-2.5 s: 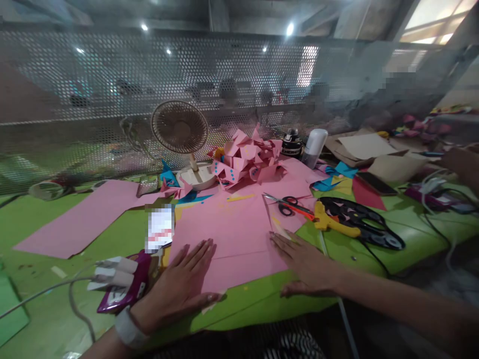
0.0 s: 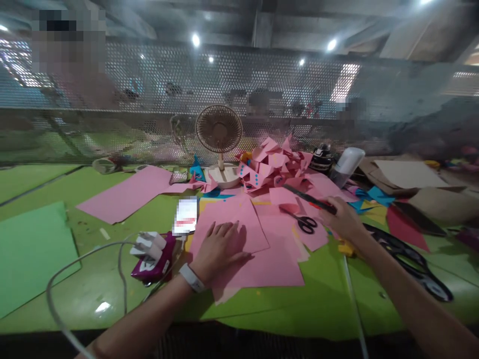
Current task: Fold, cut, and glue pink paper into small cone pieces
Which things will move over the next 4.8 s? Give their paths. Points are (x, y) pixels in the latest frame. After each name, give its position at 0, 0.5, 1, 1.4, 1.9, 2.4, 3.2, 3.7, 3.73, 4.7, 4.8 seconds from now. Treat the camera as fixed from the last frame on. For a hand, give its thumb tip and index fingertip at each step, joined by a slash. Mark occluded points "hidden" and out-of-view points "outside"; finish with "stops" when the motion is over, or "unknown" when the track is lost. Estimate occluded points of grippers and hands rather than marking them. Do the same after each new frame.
red and black utility knife: (313, 200) (288, 227) (292, 244) (291, 245) (291, 247) (286, 251) stops
left hand: (250, 257)/(241, 223) (250, 259)/(242, 223) (249, 252)/(256, 239) (249, 251)/(257, 237) unknown
right hand: (317, 211)/(316, 206) (288, 227)/(290, 224) (297, 249)/(289, 237) (298, 250)/(287, 238) (297, 253)/(286, 240) (294, 256)/(283, 243) (295, 257)/(286, 244) (293, 260)/(284, 247) (293, 260)/(284, 247) (294, 263)/(284, 249) (298, 260)/(288, 246)

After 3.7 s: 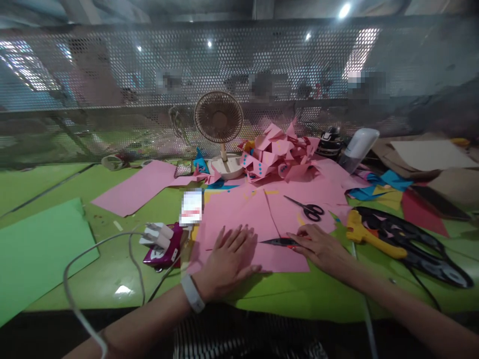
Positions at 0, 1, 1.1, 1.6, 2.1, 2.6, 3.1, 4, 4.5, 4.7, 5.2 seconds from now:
pink paper sheet: (239, 219) (240, 219) (240, 219) (245, 219) (250, 218) (248, 219) stops
red and black utility knife: (287, 242) (284, 244) (286, 241) (292, 244) (326, 250) (311, 247) (297, 243) (283, 242) (277, 243) (275, 245) (273, 245)
right hand: (297, 248)/(288, 236) (298, 251)/(288, 237) (302, 248)/(292, 234) (300, 250)/(291, 236) (278, 268)/(268, 237) (283, 262)/(272, 233) (306, 251)/(304, 243) (298, 248)/(287, 239) (294, 252)/(282, 241) stops

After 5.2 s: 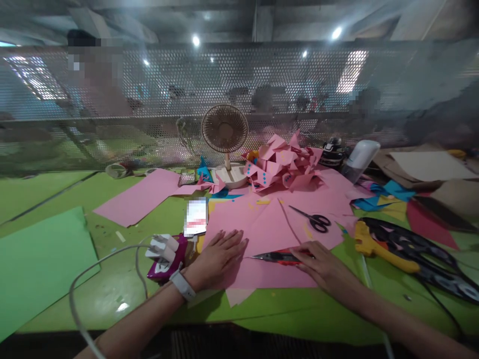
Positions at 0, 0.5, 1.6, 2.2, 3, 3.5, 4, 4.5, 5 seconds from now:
red and black utility knife: (283, 257) (294, 257) (283, 260) (284, 267) (335, 231) (326, 230) (327, 230) (326, 228) (326, 233)
left hand: (239, 257)/(250, 242) (249, 251)/(259, 239) (246, 253)/(257, 239) unknown
right hand: (302, 265)/(290, 252) (316, 265)/(302, 253) (304, 269)/(290, 257) (310, 274)/(295, 261) (359, 244)/(345, 230) (347, 241)/(336, 231) (351, 242)/(341, 232) (346, 241)/(337, 233) (350, 245)/(340, 234)

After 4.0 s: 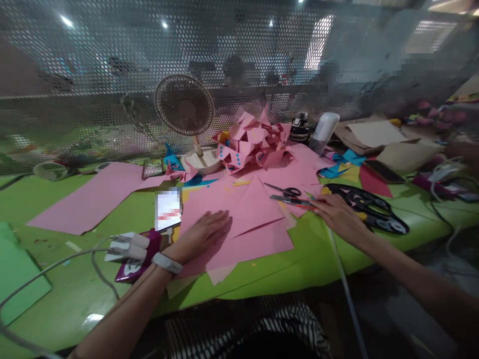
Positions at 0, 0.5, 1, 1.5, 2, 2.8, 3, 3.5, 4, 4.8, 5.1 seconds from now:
pink paper sheet: (236, 210) (235, 211) (236, 211) (235, 211) (237, 211) (236, 216) (235, 216) (235, 215) (222, 219) (225, 218) (230, 215)
red and black utility knife: (296, 201) (295, 200) (295, 204) (282, 194) (294, 208) (252, 242) (251, 243) (242, 269) (289, 175) (293, 176) hidden
pink paper strip: hidden hidden hidden hidden hidden hidden hidden hidden (245, 216) (274, 221) (273, 170)
left hand: (223, 233)/(233, 220) (223, 233)/(233, 219) (223, 233)/(234, 220) (224, 230)/(230, 212) (224, 232)/(224, 217) (225, 233)/(227, 227) (225, 234)/(227, 228) (226, 236)/(227, 228) (229, 212)/(230, 212) (244, 230)/(247, 228) (235, 216)/(232, 203)
right hand: (315, 208)/(307, 202) (312, 208)/(305, 202) (315, 211)/(307, 203) (298, 197)/(290, 191) (298, 209)/(288, 202) (269, 246)/(258, 239) (268, 248)/(256, 243) (272, 261)/(257, 254) (295, 181)/(292, 176) (267, 216)/(259, 208) (276, 169)/(282, 173)

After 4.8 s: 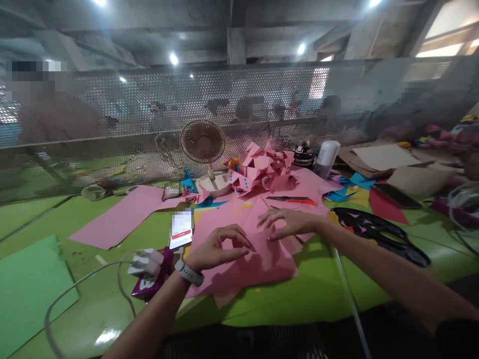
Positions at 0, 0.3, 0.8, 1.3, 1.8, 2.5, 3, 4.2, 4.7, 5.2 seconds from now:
pink paper sheet: (232, 237) (238, 235) (237, 236) (242, 244) (240, 235) (244, 236) (244, 233) stops
pink paper strip: (274, 241) (276, 194) (288, 200) stops
left hand: (249, 249)/(252, 248) (242, 237)/(240, 224) (240, 244)/(244, 233) (244, 250)/(242, 235) (236, 235)/(239, 230) (237, 260)/(243, 255) (239, 248)/(233, 254) (240, 254)/(234, 235) (264, 287)/(256, 244) unknown
right hand: (271, 238)/(264, 229) (281, 192)/(288, 196) (257, 222)/(247, 217) (261, 230)/(253, 226) (257, 211)/(252, 214) (264, 251)/(260, 255) (262, 247)/(262, 250) (262, 245)/(268, 247) stops

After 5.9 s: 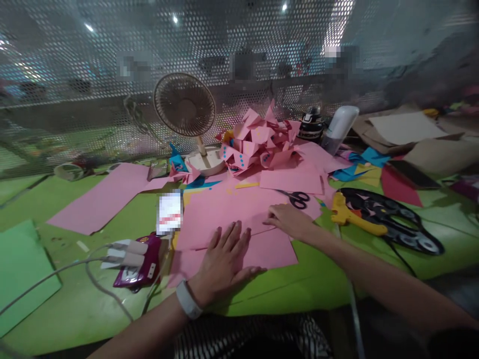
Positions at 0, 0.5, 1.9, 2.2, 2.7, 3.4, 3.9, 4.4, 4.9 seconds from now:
left hand: (257, 272)/(253, 232) (257, 273)/(252, 234) (228, 281)/(222, 237) (222, 283)/(217, 239) (218, 285)/(215, 242) (218, 285)/(215, 242) (217, 277)/(215, 241) (230, 248)/(231, 247) (229, 244)/(234, 242)
right hand: (263, 221)/(270, 221) (253, 261)/(246, 229) unknown

